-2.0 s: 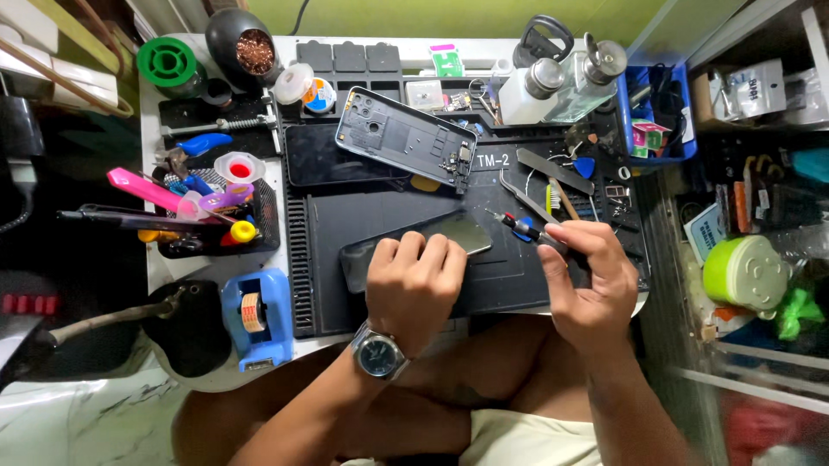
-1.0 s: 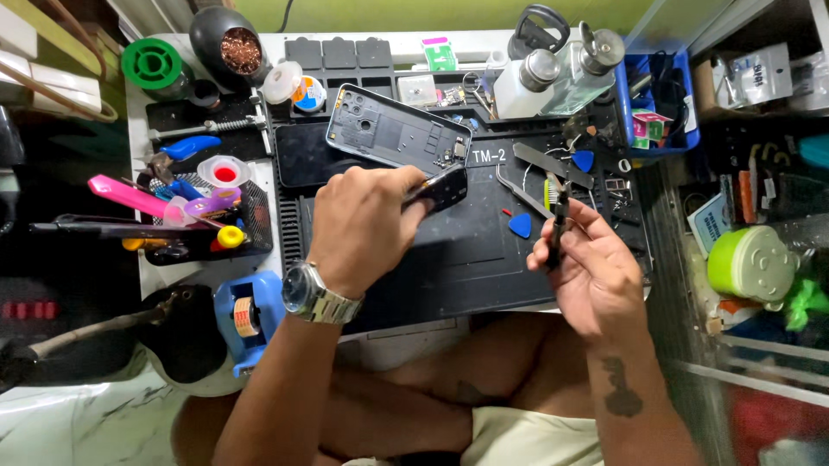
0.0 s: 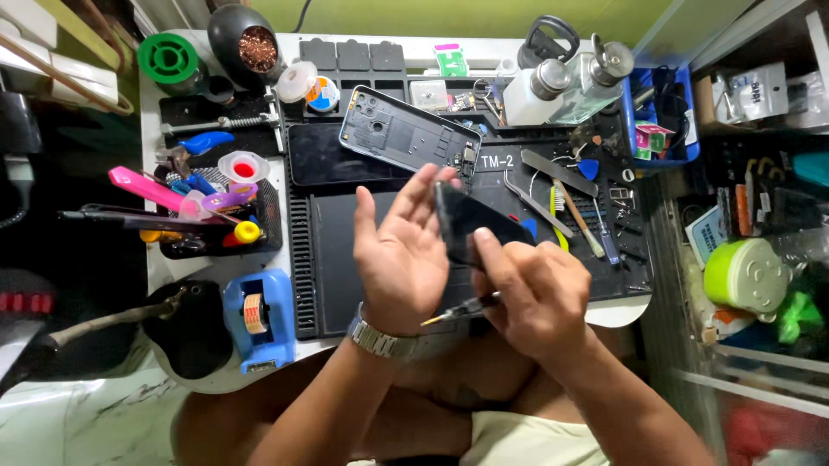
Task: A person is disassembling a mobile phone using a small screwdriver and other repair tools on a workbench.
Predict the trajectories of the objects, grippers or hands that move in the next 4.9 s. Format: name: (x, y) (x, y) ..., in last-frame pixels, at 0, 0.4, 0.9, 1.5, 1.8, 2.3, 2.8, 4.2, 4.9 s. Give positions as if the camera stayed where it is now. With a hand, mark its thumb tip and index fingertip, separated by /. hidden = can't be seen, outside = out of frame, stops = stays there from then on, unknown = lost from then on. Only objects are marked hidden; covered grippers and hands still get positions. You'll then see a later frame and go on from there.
opened smartphone with exposed battery: (482, 230) (470, 217) (473, 222) (484, 209) (438, 240) (437, 259) stops
small black and silver screwdriver: (469, 308) (461, 281) (463, 294) (548, 203) (533, 219) (518, 218) (489, 219) stops
curved metal tweezers: (534, 205) (534, 205) (534, 205) (534, 205) (534, 205) (534, 205) (534, 205) (482, 241) (475, 241)
left hand: (369, 190)/(444, 167) (374, 190)/(437, 172) (385, 189)/(448, 174) (497, 270)/(457, 178) (438, 282)/(430, 202) (420, 299)/(441, 228) (424, 299)/(446, 230) (460, 286)/(451, 234) (459, 286)/(451, 234)
right hand: (473, 275)/(472, 234) (477, 245)/(465, 219) (479, 256)/(463, 226) (497, 210)/(502, 204) (534, 229)/(534, 214) (512, 226)/(517, 215) (550, 225)/(558, 216) (494, 247)/(492, 236) (491, 244)/(490, 240)

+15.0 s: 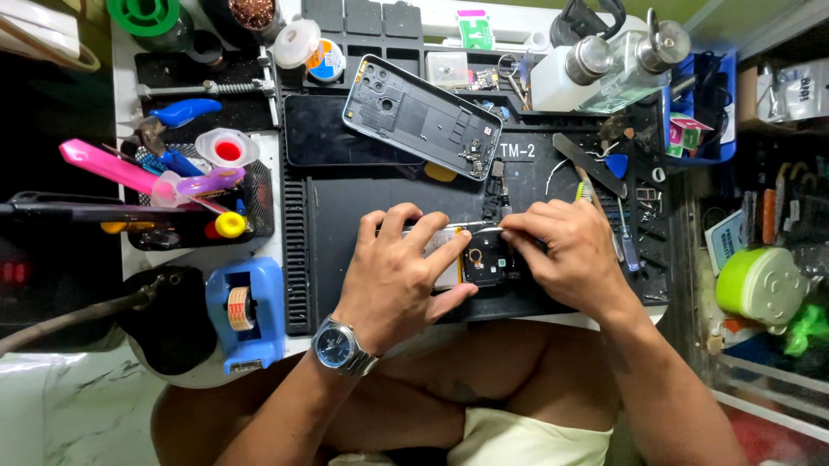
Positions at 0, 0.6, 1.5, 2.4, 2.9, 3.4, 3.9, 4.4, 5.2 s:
curved metal tweezers: (497, 229) (500, 233) (497, 231) (494, 233) (496, 230) (499, 231) (495, 229) (505, 223) (565, 216)
left hand: (469, 285)/(465, 238) (469, 285)/(465, 238) (468, 286)/(466, 237) (468, 285)/(465, 238) (468, 284)/(465, 237) (467, 285)/(464, 238) (467, 285)/(464, 238) (468, 285)/(465, 238) (508, 263)/(507, 250)
right hand: (508, 231)/(498, 230) (510, 236)/(506, 231) (504, 234)/(499, 237) (503, 240)/(498, 237) (509, 238)/(501, 237) (512, 239)/(506, 236) (504, 235)/(501, 234) (518, 226)/(508, 225) (559, 236)/(565, 225)

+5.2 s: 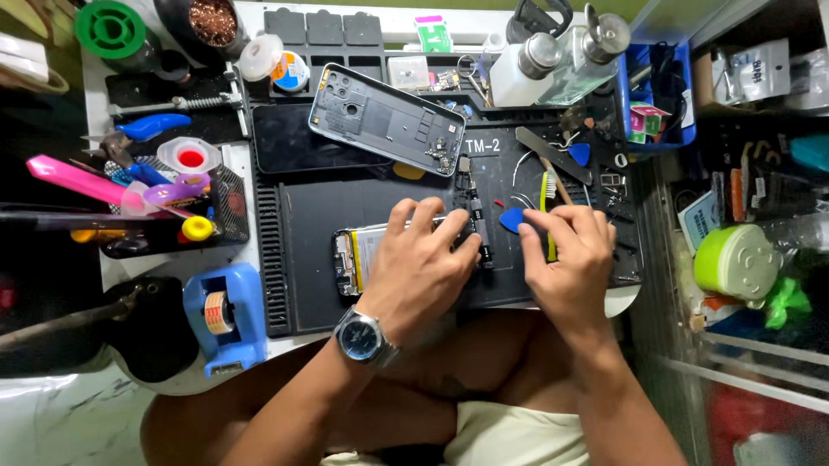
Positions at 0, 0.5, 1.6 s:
left hand: (476, 252)/(474, 239) (458, 228)/(455, 235) (468, 213)/(457, 215)
right hand: (524, 223)/(528, 212) (502, 208)/(510, 206) (482, 210)/(493, 209)

